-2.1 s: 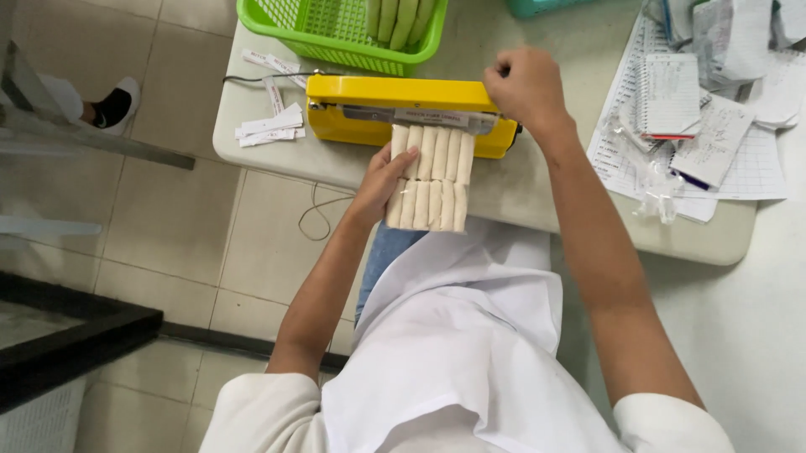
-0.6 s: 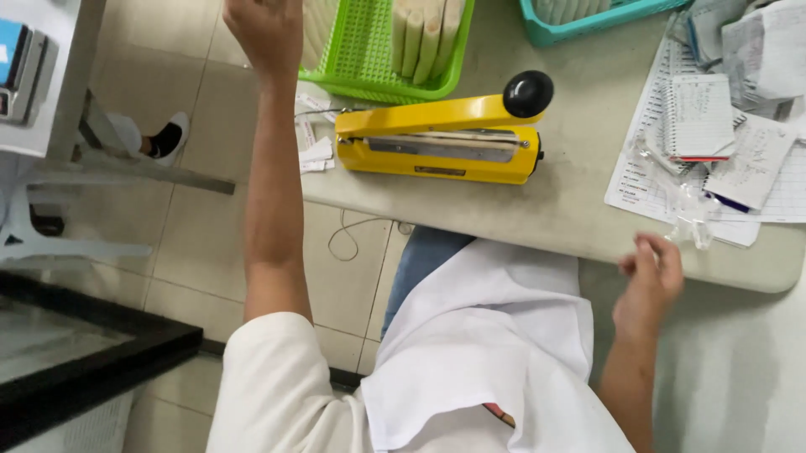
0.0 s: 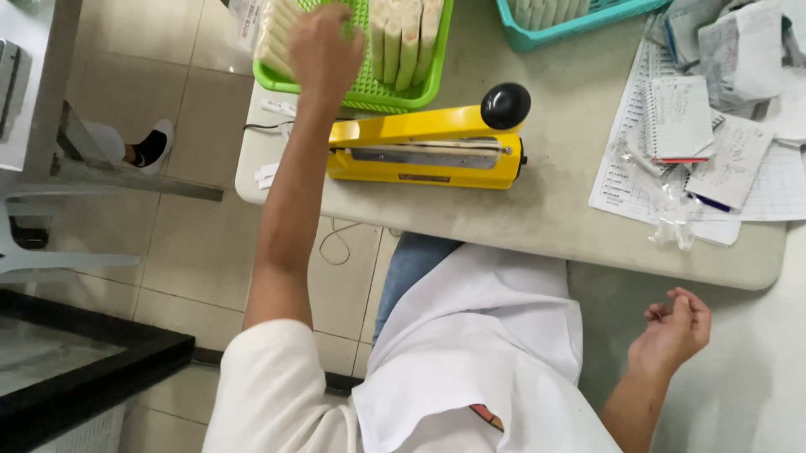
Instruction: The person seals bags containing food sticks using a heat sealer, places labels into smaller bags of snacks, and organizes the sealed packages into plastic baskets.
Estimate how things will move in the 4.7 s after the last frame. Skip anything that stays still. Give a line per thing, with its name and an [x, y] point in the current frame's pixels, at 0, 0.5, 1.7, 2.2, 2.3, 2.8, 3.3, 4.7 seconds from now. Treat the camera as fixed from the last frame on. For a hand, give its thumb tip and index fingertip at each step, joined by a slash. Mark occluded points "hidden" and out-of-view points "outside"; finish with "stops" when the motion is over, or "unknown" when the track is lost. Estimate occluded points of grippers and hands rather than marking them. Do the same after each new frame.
yellow heat sealer with black-knobbed lever: [426, 146] [426, 146] [426, 146] [426, 146] [426, 146] [426, 146] [426, 146] [406, 143]
clear bag of food sticks: hidden outside [505, 229] [503, 227] [499, 229] [528, 268] [439, 196] [432, 197]
left hand: [350, 23]/[340, 7] outside/[362, 2] [491, 241]/[497, 216] [495, 229]/[503, 214] [495, 227]/[506, 220] [510, 279]/[516, 243] [429, 210]/[416, 182] [417, 205]/[413, 181]
right hand: [679, 302]/[679, 297] [655, 287]/[655, 281] [504, 248]/[511, 221] [506, 237]/[507, 215] [510, 233]/[506, 220] [566, 228]/[559, 225] [471, 124]/[490, 124] [484, 123]/[488, 122]

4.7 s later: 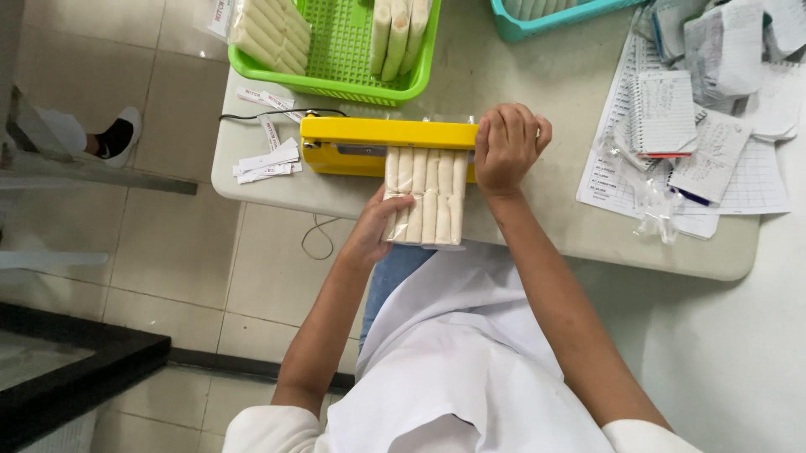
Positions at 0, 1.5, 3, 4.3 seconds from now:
clear bag of food sticks: [426, 194] [501, 206] [499, 201] [495, 199]
white printed paper label: hidden hidden [283, 169] [229, 172]
left hand: [411, 203]/[406, 177] [268, 160]/[270, 158] [271, 178]/[273, 178] [237, 174]/[205, 165]
right hand: [482, 120]/[484, 118] [524, 217]/[534, 203] [518, 212]/[529, 198] [531, 195]/[535, 184]

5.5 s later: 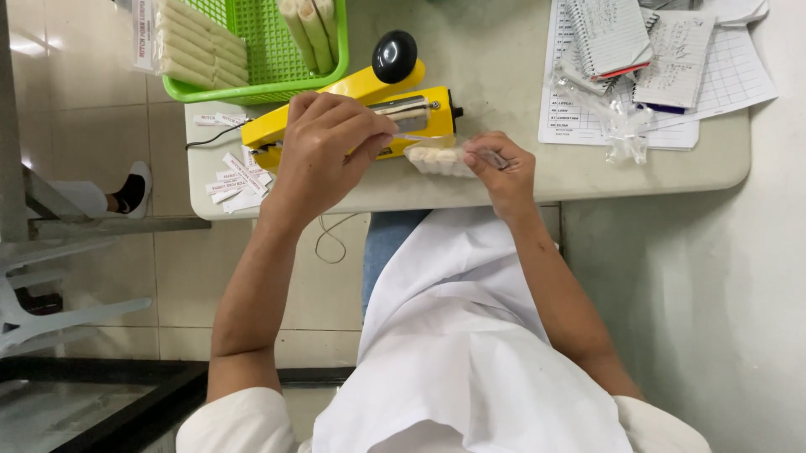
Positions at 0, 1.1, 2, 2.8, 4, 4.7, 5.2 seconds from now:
yellow heat sealer with black-knobbed lever: [359, 98] [359, 98] [359, 98] [359, 98] [357, 119] [347, 106] [355, 119]
clear bag of food sticks: [443, 157] [461, 155] [461, 162] [446, 173] [375, 178] [365, 179] [178, 54]
white printed paper label: [409, 136] [471, 148] [466, 155] [444, 150] [367, 122] [358, 124] [250, 76]
left hand: [388, 132]/[394, 132] [443, 142]/[449, 138] [445, 164]/[448, 149] [440, 183]/[430, 155] [357, 156]/[361, 148] [350, 163]/[352, 146] [147, 8]/[131, 13]
right hand: [463, 154]/[467, 149] [459, 162]/[466, 146] [499, 145]/[480, 142] [497, 122]/[483, 133] [407, 51]/[422, 80] [388, 31]/[388, 28] [615, 199]/[614, 197]

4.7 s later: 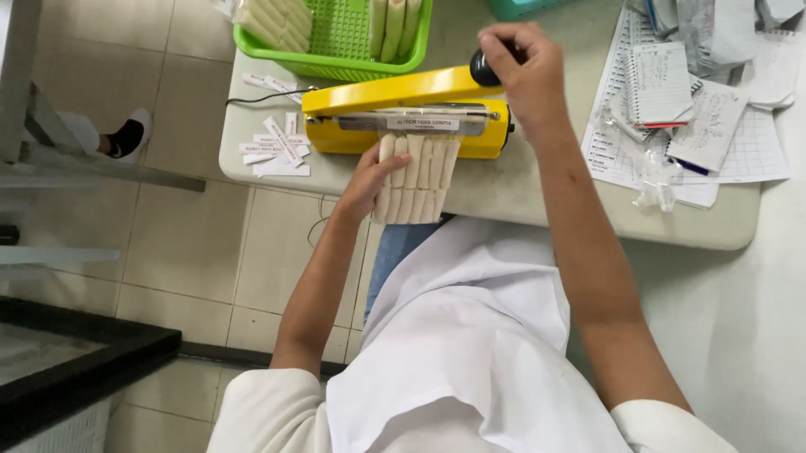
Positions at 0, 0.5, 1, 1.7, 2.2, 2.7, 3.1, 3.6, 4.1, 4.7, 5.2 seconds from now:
yellow heat sealer with black-knobbed lever: [405, 103] [405, 117] [405, 117] [405, 117] [405, 117] [405, 117] [405, 117] [405, 117] [405, 117] [405, 117] [394, 120]
clear bag of food sticks: [417, 175] [280, 16] [268, 20] stops
clear bag of food sticks: hidden hidden hidden outside [479, 191] [489, 193] [496, 191] [486, 212] [482, 228] [413, 172] [408, 169]
white printed paper label: [423, 122] [329, 53] outside outside outside outside outside outside hidden hidden hidden
left hand: [408, 157]/[408, 142] outside outside outside [455, 175]/[459, 149] [468, 206]/[473, 182] [476, 201]/[480, 178] [465, 204]/[475, 189] [466, 237]/[470, 196] [401, 173]/[397, 153] [397, 162]/[394, 147]
right hand: [487, 45]/[486, 42] [635, 243]/[635, 240] [673, 276]/[672, 271] [602, 194]/[613, 187] [492, 209]/[494, 199] [488, 211]/[499, 175] [494, 202]/[504, 195] [500, 220]/[496, 199] [523, 174]/[519, 178] [458, 66]/[459, 61] [462, 74]/[479, 104]

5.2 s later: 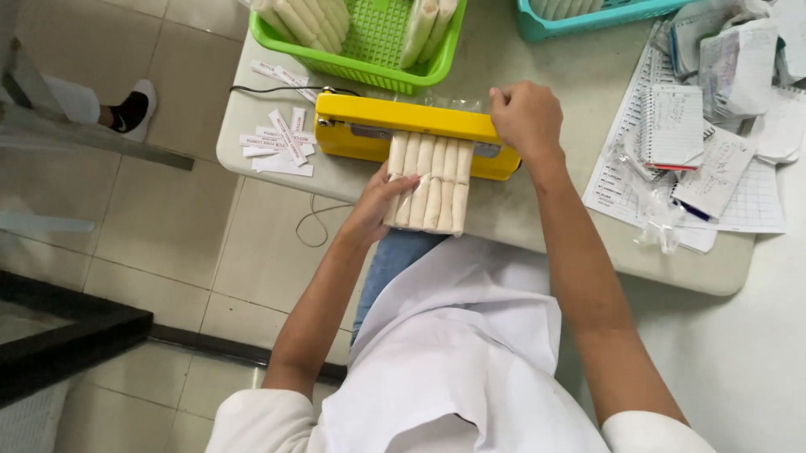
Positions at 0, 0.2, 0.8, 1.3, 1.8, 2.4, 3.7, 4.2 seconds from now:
clear bag of food sticks: [428, 182] [431, 181] [429, 181] [453, 189] [487, 194] [488, 194] [491, 206] [494, 208]
white printed paper label: hidden hidden hidden [279, 142] [279, 142] [290, 143] [541, 208] [520, 201]
left hand: [420, 176]/[415, 157] [418, 170]/[412, 149] [418, 170]/[409, 148] [437, 205]/[440, 164] [280, 152]/[293, 139] [294, 143]/[289, 138] [523, 191]/[516, 187] [493, 207]/[510, 191]
right hand: [495, 90]/[509, 124] [503, 96]/[511, 121] [517, 94]/[515, 115] [495, 181]/[485, 181] [520, 203]/[520, 188] [524, 195]/[521, 182] [515, 201]/[512, 186] [513, 198]/[514, 186]

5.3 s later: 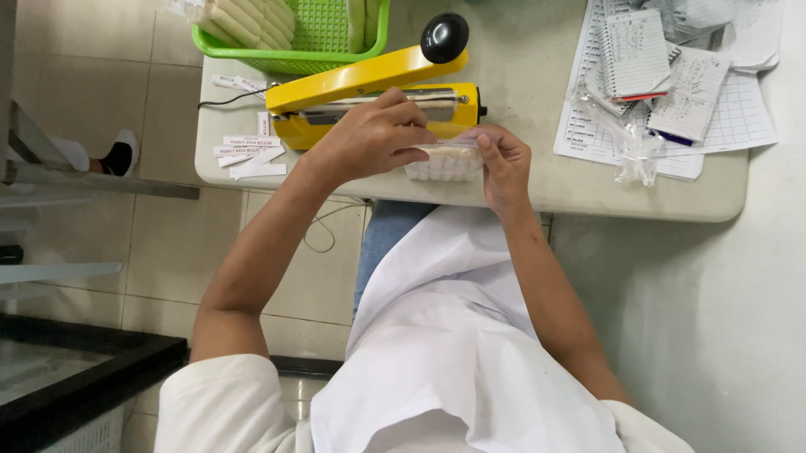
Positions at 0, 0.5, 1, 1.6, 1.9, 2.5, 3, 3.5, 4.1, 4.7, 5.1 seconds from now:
clear bag of food sticks: [445, 161] [447, 154] [398, 168] [394, 166] [396, 171] [300, 108] [268, 8] [243, 2] stops
clear bag of food sticks: hidden hidden hidden hidden hidden hidden outside outside [445, 103] [471, 173] [469, 171]
white printed paper label: [445, 147] [443, 139] [380, 108] [379, 108] [385, 116] [291, 48] outside outside stops
left hand: [430, 155]/[432, 143] [438, 177]/[429, 152] [376, 138]/[385, 139] [374, 140]/[381, 138] [379, 137]/[385, 139] [273, 85]/[262, 63] outside outside [377, 11]/[401, 24] [447, 193]/[449, 167] [447, 185]/[450, 164]
right hand: [478, 133]/[469, 141] [487, 123]/[479, 136] outside [449, 53]/[466, 73] [457, 52]/[459, 75] [505, 59]/[502, 50] [650, 203]/[646, 200] [638, 215]/[633, 212] [470, 161]/[524, 95] [466, 190]/[476, 169] [466, 183]/[478, 182]

